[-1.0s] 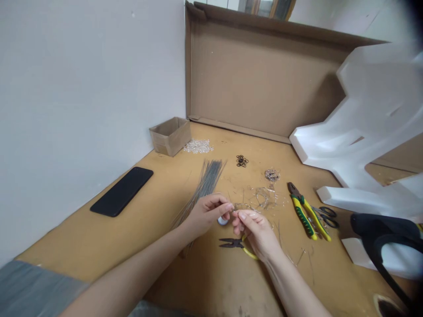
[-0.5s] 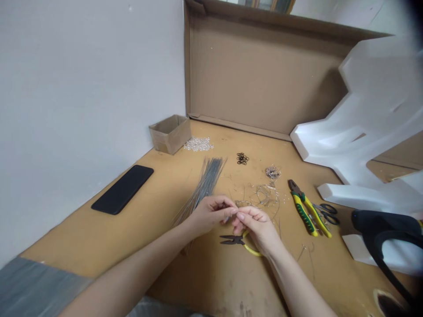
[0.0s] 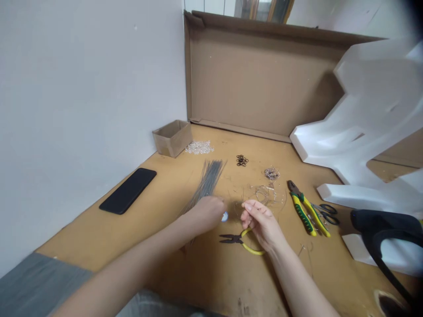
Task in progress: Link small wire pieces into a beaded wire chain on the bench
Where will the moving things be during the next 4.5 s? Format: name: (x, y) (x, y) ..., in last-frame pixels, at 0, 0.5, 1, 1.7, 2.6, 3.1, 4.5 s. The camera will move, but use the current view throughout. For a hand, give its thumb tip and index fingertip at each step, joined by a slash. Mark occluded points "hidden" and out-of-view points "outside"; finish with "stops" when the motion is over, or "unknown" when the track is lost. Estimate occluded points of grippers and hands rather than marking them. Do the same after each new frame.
thin beaded wire piece: (242, 204) (243, 205) (240, 206) (231, 210) (231, 209) (233, 210) (231, 216)
left hand: (220, 213)/(220, 216) (223, 214)/(223, 217) (226, 213)/(226, 216) (225, 206)/(224, 207) (227, 205)/(225, 206) (228, 205)/(227, 206) (218, 219)/(220, 215)
right hand: (246, 205)/(244, 207) (247, 205)/(244, 206) (243, 206)/(240, 208) (234, 211)/(233, 215) (234, 211)/(234, 214) (236, 209)/(235, 212) (231, 217)/(232, 220)

